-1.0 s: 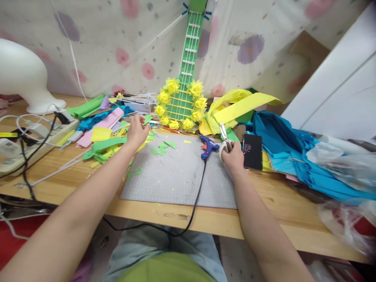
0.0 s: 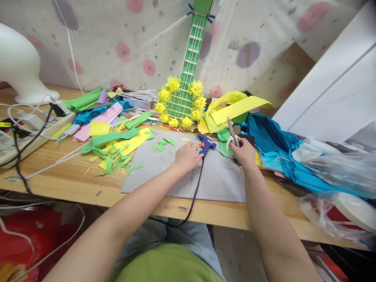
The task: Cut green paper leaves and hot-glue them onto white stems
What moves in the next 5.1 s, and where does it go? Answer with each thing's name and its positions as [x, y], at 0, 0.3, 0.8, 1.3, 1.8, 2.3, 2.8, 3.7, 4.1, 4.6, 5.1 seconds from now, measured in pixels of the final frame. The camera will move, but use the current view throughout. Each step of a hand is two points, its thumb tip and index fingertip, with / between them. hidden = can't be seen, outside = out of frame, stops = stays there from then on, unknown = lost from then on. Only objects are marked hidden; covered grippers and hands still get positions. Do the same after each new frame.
white-handled scissors: [233, 136] [237, 136] [225, 146] [216, 153] [220, 154] stops
blue hot glue gun: [206, 144] [207, 143] [202, 143] [196, 137] [201, 134] [201, 136] stops
left hand: [198, 153]/[193, 152] [208, 154]/[204, 145] [198, 155]/[195, 152] [195, 150]/[192, 149] [191, 147]/[188, 144] [164, 142]/[170, 134] [161, 135]/[163, 127] [167, 145]/[164, 132] [165, 143]/[160, 133] [168, 147]/[164, 133] [168, 146]/[165, 134]
right hand: [230, 144]/[233, 143] [234, 143]/[238, 143] [225, 151]/[228, 149] [219, 150]/[221, 151] [195, 141]/[196, 141] [198, 143]/[201, 143] [189, 150]/[193, 149] [177, 145]/[177, 147] [177, 146]/[177, 149] [176, 147]/[176, 148] [175, 150]/[175, 146]

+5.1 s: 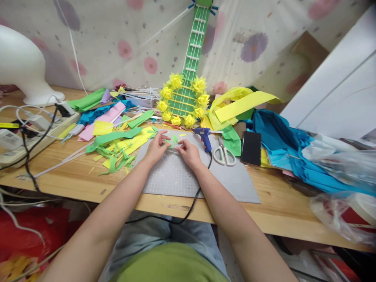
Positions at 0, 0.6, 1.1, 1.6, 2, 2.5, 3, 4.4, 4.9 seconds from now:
left hand: [170, 145]/[167, 132] [172, 147]/[169, 138] [174, 149]/[171, 137] [174, 150]/[170, 137] [174, 151]/[171, 138] [175, 145]/[171, 142] [177, 147]/[173, 145] [177, 148]/[171, 144] [173, 144]/[163, 140]
right hand: [177, 148]/[177, 145] [176, 147]/[178, 148] [177, 147]/[177, 149] [176, 147]/[177, 150] [176, 147]/[178, 148] [176, 147]/[179, 148] [176, 148]/[178, 149] [175, 147]/[178, 148] [186, 137]/[185, 138]

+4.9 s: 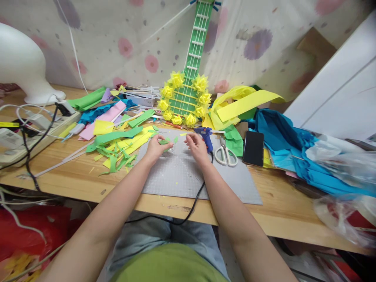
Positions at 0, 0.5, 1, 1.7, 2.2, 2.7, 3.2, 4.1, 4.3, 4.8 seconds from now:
blue hot glue gun: [206, 136] [205, 136] [216, 128] [187, 142] [187, 142] [186, 143] [189, 142] [204, 139] stops
small green paper leaf: [164, 142] [158, 140] [160, 141] [158, 140] [157, 140] [158, 140] [157, 140] [159, 140] [161, 141] [163, 142]
left hand: [174, 144]/[164, 140] [168, 141]/[156, 138] [167, 143]/[158, 138] [163, 142]/[154, 138] [163, 142]/[154, 139] [164, 141]/[154, 139] [164, 139]/[153, 137] [166, 142]/[156, 138] [169, 142]/[157, 138] [172, 144]/[161, 139]
right hand: [187, 136]/[186, 138] [202, 141]/[211, 142] [208, 133]/[207, 135] [181, 146]/[183, 147] [181, 146]/[182, 144] [181, 147]/[182, 146] [182, 146]/[184, 146] [201, 146]/[210, 151] [182, 142]/[183, 149] [178, 140]/[181, 147]

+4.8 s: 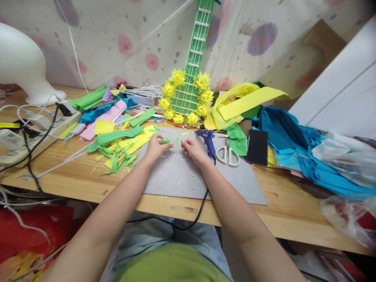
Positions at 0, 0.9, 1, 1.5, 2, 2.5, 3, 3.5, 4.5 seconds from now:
small green paper leaf: [164, 141] [167, 141] [165, 141] [165, 140] [164, 140] [164, 139] [164, 139] [161, 139] [155, 138]
left hand: [174, 143]/[162, 138] [175, 145]/[166, 138] [175, 145]/[165, 137] [175, 144]/[165, 138] [173, 142]/[164, 138] [174, 142]/[163, 138] [174, 141]/[162, 137] [170, 140]/[159, 136] [165, 138]/[153, 135]
right hand: [180, 140]/[183, 146] [180, 140]/[183, 145] [180, 140]/[183, 145] [180, 140]/[183, 145] [179, 140]/[182, 146] [180, 140]/[182, 145] [179, 141]/[182, 146] [188, 146]/[192, 149] unknown

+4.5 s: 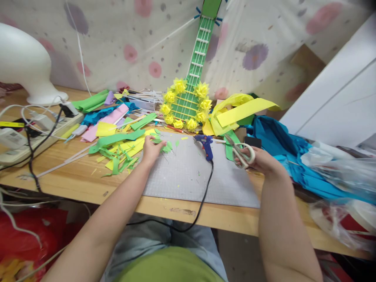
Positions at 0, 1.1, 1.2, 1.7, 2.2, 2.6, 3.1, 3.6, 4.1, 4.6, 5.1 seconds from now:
white-handled scissors: hidden [178, 140] [180, 142] [174, 145] [174, 147] [175, 147] [174, 145] [186, 146] [175, 145] [173, 144] [176, 142]

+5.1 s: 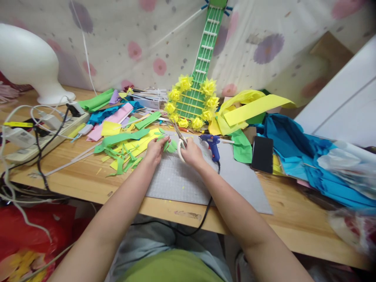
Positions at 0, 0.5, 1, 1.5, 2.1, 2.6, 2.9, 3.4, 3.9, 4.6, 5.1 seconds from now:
white-handled scissors: [181, 142] [194, 146] [190, 146] [263, 124] [227, 154] stops
small green paper leaf: [162, 139] [158, 131] [158, 130] [153, 133] [156, 134] [162, 136] [165, 137] [165, 137] [184, 134] stops
left hand: [169, 137]/[161, 136] [165, 131]/[156, 127] [164, 129]/[154, 126] [158, 131]/[149, 128] [163, 135]/[153, 130] [167, 141]/[161, 132] [169, 143]/[164, 133] [169, 143]/[164, 132] [154, 137]/[149, 126] [161, 133]/[163, 123] [159, 126]/[154, 118]
right hand: [180, 146]/[184, 144] [194, 152]/[196, 150] [192, 152]/[195, 148] [254, 130]/[262, 130] [229, 155]/[235, 155] [182, 144]/[183, 142] [178, 139]/[178, 140] [175, 138]/[178, 141] [182, 137]/[185, 140] [194, 139]/[195, 142] [193, 140]/[195, 142]

